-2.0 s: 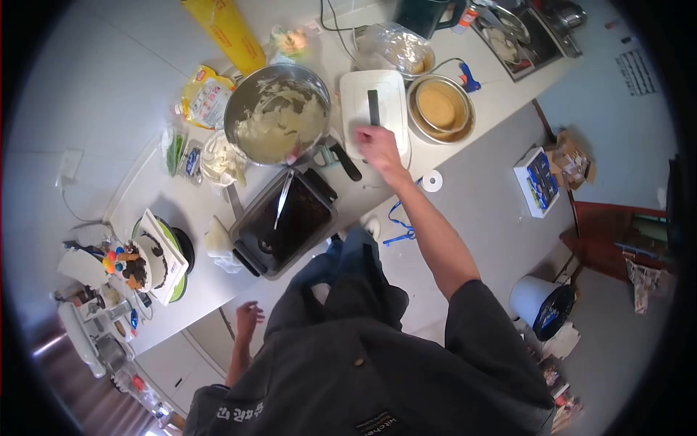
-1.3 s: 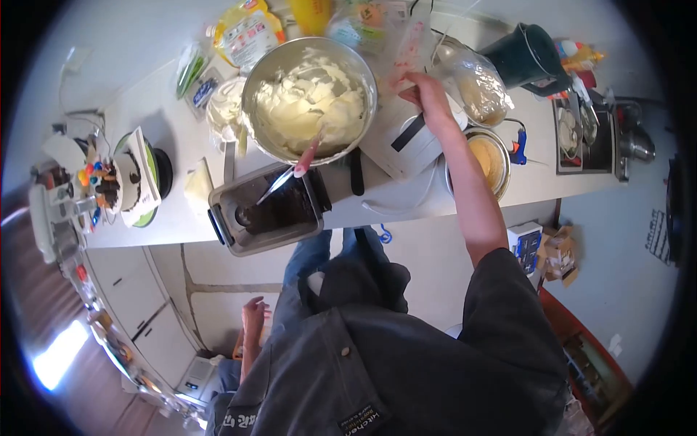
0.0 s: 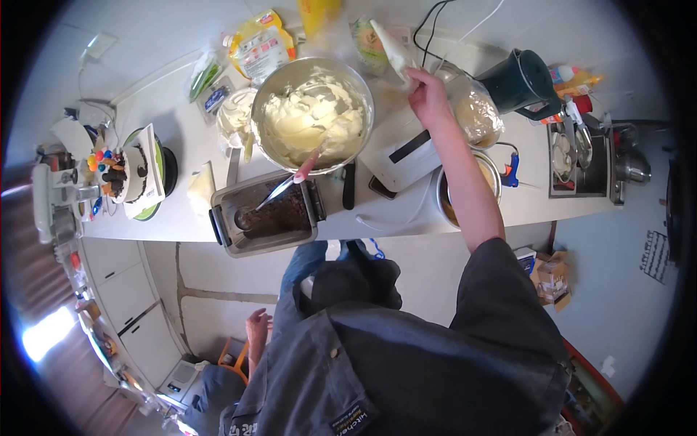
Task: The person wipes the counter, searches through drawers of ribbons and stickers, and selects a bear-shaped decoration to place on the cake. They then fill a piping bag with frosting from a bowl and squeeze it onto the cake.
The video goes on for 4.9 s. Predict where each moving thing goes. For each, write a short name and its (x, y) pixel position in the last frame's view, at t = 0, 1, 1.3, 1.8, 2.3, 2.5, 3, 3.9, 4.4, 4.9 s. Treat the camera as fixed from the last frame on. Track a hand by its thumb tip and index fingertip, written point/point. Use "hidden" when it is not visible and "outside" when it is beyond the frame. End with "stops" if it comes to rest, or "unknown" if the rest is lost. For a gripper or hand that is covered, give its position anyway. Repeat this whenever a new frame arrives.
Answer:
clear piping bag with white frosting: (396, 54) (412, 85) (395, 108) (451, 187) (528, 147) (488, 126) (418, 124) (375, 121) (383, 124) (391, 137)
left hand: (265, 315)/(264, 309) (264, 309)/(265, 302) (234, 293)/(230, 283) (432, 202)/(454, 173) (462, 158)/(440, 128) (470, 162)/(454, 143) (397, 166)/(394, 155) (369, 173)/(364, 162) (371, 183)/(366, 171) (385, 204)/(375, 193)
right hand: (410, 69)/(409, 66) (423, 94)/(414, 77) (412, 102)/(396, 86) (443, 136)/(419, 111) (409, 107)/(411, 77) (380, 108)/(377, 80) (336, 90)/(354, 114) (314, 94)/(330, 117) (318, 90)/(341, 128) (318, 98)/(345, 128)

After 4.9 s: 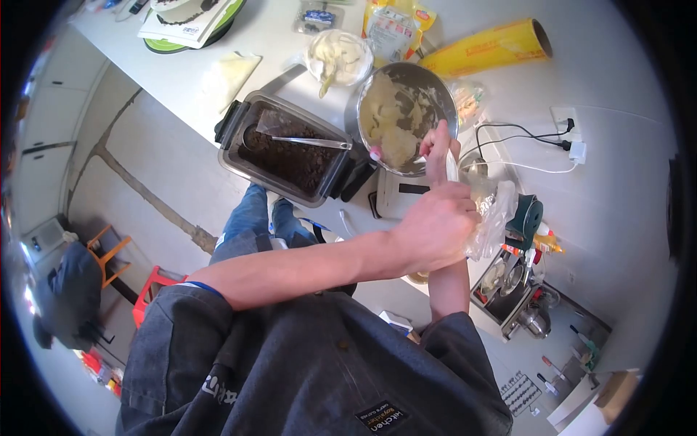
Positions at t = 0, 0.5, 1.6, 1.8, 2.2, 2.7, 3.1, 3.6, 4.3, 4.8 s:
clear piping bag with white frosting: (479, 202) (464, 229) (80, 199) (72, 196) (78, 184) (83, 178) (146, 160) (140, 108) (163, 104) (163, 92)
pink-handled spatula: (378, 147) (378, 147) hidden hidden hidden hidden hidden (378, 145) (413, 123) (406, 134)
left hand: (458, 241)/(460, 230) (461, 254)/(475, 240) (72, 224)/(71, 221) (59, 205)/(63, 202) (66, 192)/(70, 183) (61, 181)/(74, 171) (96, 161)/(128, 157) (89, 117)/(124, 101) (119, 107)/(148, 98) (115, 99)/(144, 84)
right hand: (441, 123)/(429, 155) (434, 172)/(433, 169) (93, 174)/(91, 175) (87, 176)/(89, 185) (96, 174)/(94, 182) (132, 119)/(120, 136) (210, 92)/(197, 101) (382, 161)/(381, 160) (440, 137)/(433, 128) (426, 135)/(433, 146)

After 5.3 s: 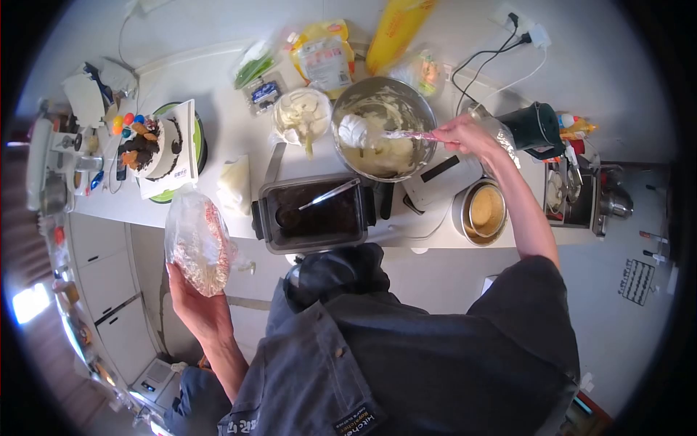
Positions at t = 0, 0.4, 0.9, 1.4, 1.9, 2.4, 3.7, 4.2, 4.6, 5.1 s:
clear piping bag with white frosting: (199, 242) (216, 202) (190, 198) (183, 220) (198, 206) (230, 187) (213, 236) (197, 257) (192, 278) (189, 274)
pink-handled spatula: (394, 134) (371, 161) (264, 221) (386, 117) (391, 142) (357, 151) (368, 130) stops
flat clear plastic bag with red print: hidden hidden hidden hidden hidden hidden (414, 106) (411, 87) hidden hidden
left hand: (168, 266)/(181, 242) (179, 214)/(204, 185) (155, 222)/(174, 172) (137, 251)/(143, 210) (152, 233)/(160, 194) (171, 199)/(199, 154) (169, 250)/(173, 218) (158, 282)/(160, 252) (158, 305)/(158, 278) (147, 303)/(155, 269)
right hand: (435, 132)/(442, 143) (448, 166)/(435, 166) (344, 244)/(317, 228) (425, 132)/(411, 121) (410, 138)/(417, 142) (439, 168)/(423, 154) (385, 163)/(398, 142) (416, 124)/(426, 114) (373, 151)/(373, 145) (364, 177)/(354, 173)

